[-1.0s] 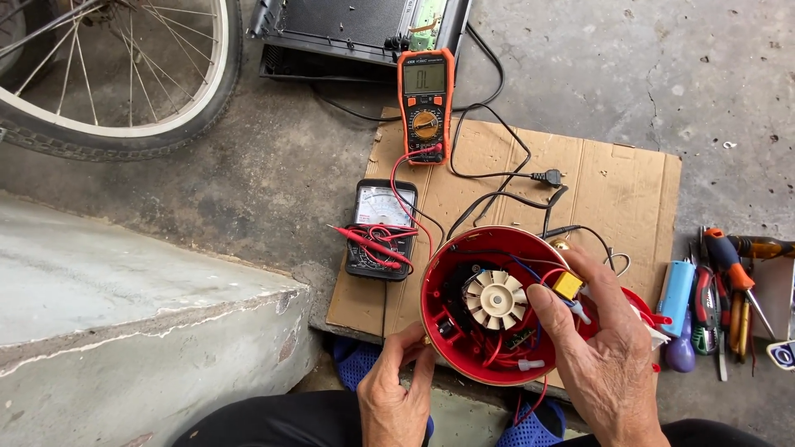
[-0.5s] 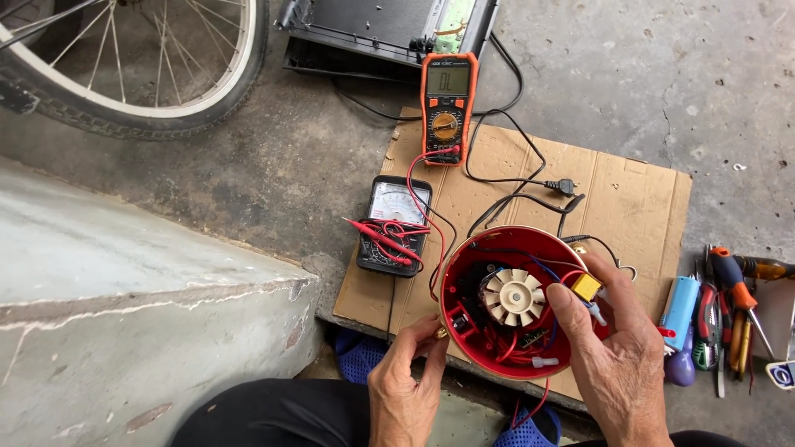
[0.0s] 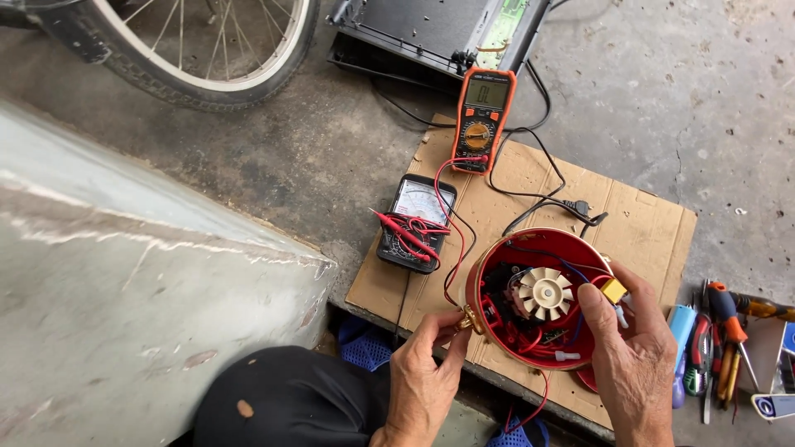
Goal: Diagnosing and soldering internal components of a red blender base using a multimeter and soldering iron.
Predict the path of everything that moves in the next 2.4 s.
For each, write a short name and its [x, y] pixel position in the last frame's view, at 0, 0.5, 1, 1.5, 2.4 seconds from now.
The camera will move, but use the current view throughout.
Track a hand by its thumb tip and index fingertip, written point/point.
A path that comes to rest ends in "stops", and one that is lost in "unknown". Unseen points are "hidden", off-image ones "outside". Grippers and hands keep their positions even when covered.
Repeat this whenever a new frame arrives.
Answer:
red blender base: [544, 298] [536, 301] [501, 309] [491, 304] [497, 300]
left hand: [470, 339]/[461, 321] [476, 348]/[455, 308] [449, 357]/[437, 312] [441, 357]/[429, 313] [447, 331]/[443, 296]
right hand: [588, 294]/[607, 265] [579, 299]/[599, 265] [539, 311]/[573, 274] [543, 307]/[580, 267] [529, 348]/[576, 302]

